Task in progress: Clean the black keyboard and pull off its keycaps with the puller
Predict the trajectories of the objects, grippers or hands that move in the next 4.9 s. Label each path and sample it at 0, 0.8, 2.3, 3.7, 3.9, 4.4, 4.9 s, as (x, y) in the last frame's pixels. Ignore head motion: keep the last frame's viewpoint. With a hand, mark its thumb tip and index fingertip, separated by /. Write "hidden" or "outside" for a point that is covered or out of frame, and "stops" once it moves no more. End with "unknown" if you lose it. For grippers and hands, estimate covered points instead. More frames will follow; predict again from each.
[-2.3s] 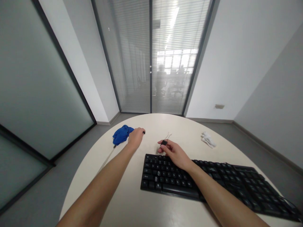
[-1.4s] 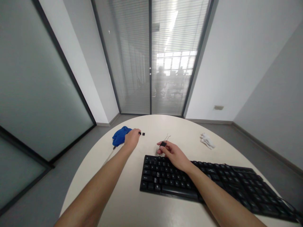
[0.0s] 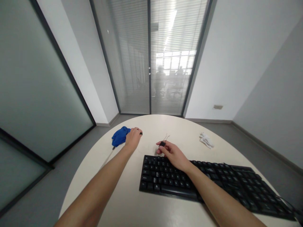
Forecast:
left hand: (141, 135)/(142, 134) (141, 135)/(142, 132) (154, 157)/(158, 155) (156, 157)/(157, 153) (155, 156)/(157, 152) (156, 157)/(158, 154) (157, 158)/(160, 155)
right hand: (159, 146)/(157, 145) (159, 146)/(157, 145) (158, 150)/(156, 154) (159, 148)/(158, 151) (159, 147)/(158, 152) (160, 146)/(159, 148) (159, 146)/(158, 149)

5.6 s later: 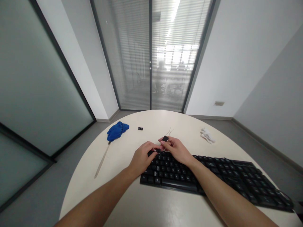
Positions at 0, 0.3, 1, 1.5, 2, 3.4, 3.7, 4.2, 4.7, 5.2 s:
black keycap: hidden hidden (154, 145) (146, 142) (144, 142) (145, 129) stops
left hand: (157, 152)/(161, 149) (158, 153)/(161, 149) (154, 148)/(155, 144) (145, 144)/(146, 140) (145, 143)/(146, 141) (145, 130)/(146, 129) stops

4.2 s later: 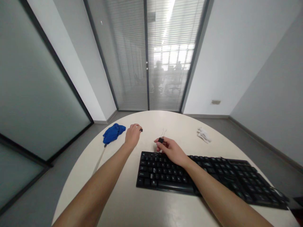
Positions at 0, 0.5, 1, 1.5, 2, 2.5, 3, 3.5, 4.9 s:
wire keycap puller: (161, 140) (161, 139) (161, 140) (162, 139) (160, 144) (164, 144) (167, 142) (166, 143) (166, 147)
left hand: (140, 131)/(142, 130) (141, 131)/(142, 130) (140, 132)/(142, 128) (151, 142)/(151, 139) (155, 152)/(158, 150) (156, 153)/(159, 152) (158, 155)/(159, 152) (159, 156)/(159, 153) (156, 149)/(158, 149)
right hand: (156, 143)/(155, 142) (156, 142)/(155, 142) (157, 142)/(154, 142) (158, 140)/(157, 145) (156, 148)/(158, 151) (161, 148)/(158, 153) (162, 145)/(158, 147) stops

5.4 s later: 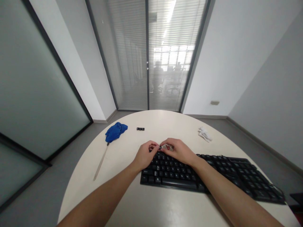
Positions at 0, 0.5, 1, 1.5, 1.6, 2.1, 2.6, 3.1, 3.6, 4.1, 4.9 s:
black keyboard: (208, 177) (208, 177) (208, 177) (208, 177) (208, 177) (195, 172) stops
wire keycap puller: (168, 147) (166, 142) (153, 131) (150, 128) (150, 128) (149, 127) (161, 140) (164, 144) (165, 142) (164, 144) (160, 141)
black keycap: (160, 148) (161, 144) (149, 132) (147, 129) stops
left hand: (159, 146)/(160, 147) (152, 149)/(150, 151) (144, 150)/(142, 151) (144, 150)/(142, 151) (144, 150)/(142, 150) (145, 150)/(143, 150) (141, 148)/(145, 146) (150, 150)/(153, 151) stops
right hand: (162, 149)/(160, 146) (163, 144)/(162, 142) (152, 133)/(151, 132) (148, 129)/(148, 128) (148, 129)/(148, 128) (147, 128)/(148, 126) (158, 132)/(157, 140) (162, 139)/(164, 144) (159, 141)/(160, 142) (157, 146)/(158, 148) (157, 143)/(158, 146)

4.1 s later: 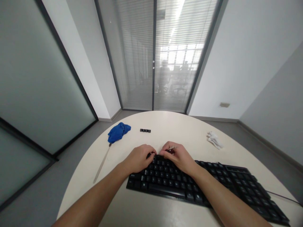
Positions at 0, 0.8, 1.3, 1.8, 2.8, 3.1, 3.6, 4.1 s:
wire keycap puller: (168, 150) (164, 146) (166, 144) stops
black keycap: hidden hidden hidden hidden (149, 144) (148, 146) (154, 136) (154, 132)
left hand: (154, 154)/(156, 155) (154, 154)/(156, 156) (157, 158)/(156, 156) (157, 159)/(160, 154) (148, 146)/(149, 144) (147, 147)/(148, 145) (153, 137)/(154, 136) (153, 133)/(154, 131)
right hand: (160, 152)/(162, 154) (161, 148)/(162, 152) (163, 146)/(160, 144) (163, 146)/(161, 145) (164, 142)/(163, 142) stops

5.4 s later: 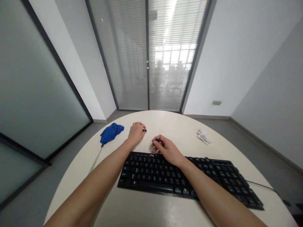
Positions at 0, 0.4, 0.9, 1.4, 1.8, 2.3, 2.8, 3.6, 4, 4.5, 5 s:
black keycap: hidden hidden hidden hidden hidden hidden hidden (146, 143) (150, 135) (148, 131) (148, 131)
left hand: (144, 132)/(145, 129) (147, 139)/(149, 133) (151, 148)/(151, 151) (151, 150)/(153, 154) (155, 156)/(155, 154) (156, 156)/(157, 150) (157, 155)/(159, 153) (145, 145)/(147, 144) (150, 137)/(150, 135) (148, 132)/(148, 130) (147, 132)/(148, 129)
right hand: (153, 141)/(153, 143) (157, 137)/(155, 143) (152, 144)/(152, 150) (156, 146)/(154, 150) (157, 143)/(156, 146) (159, 140)/(156, 141) (160, 138)/(156, 138) (158, 139)/(156, 140) stops

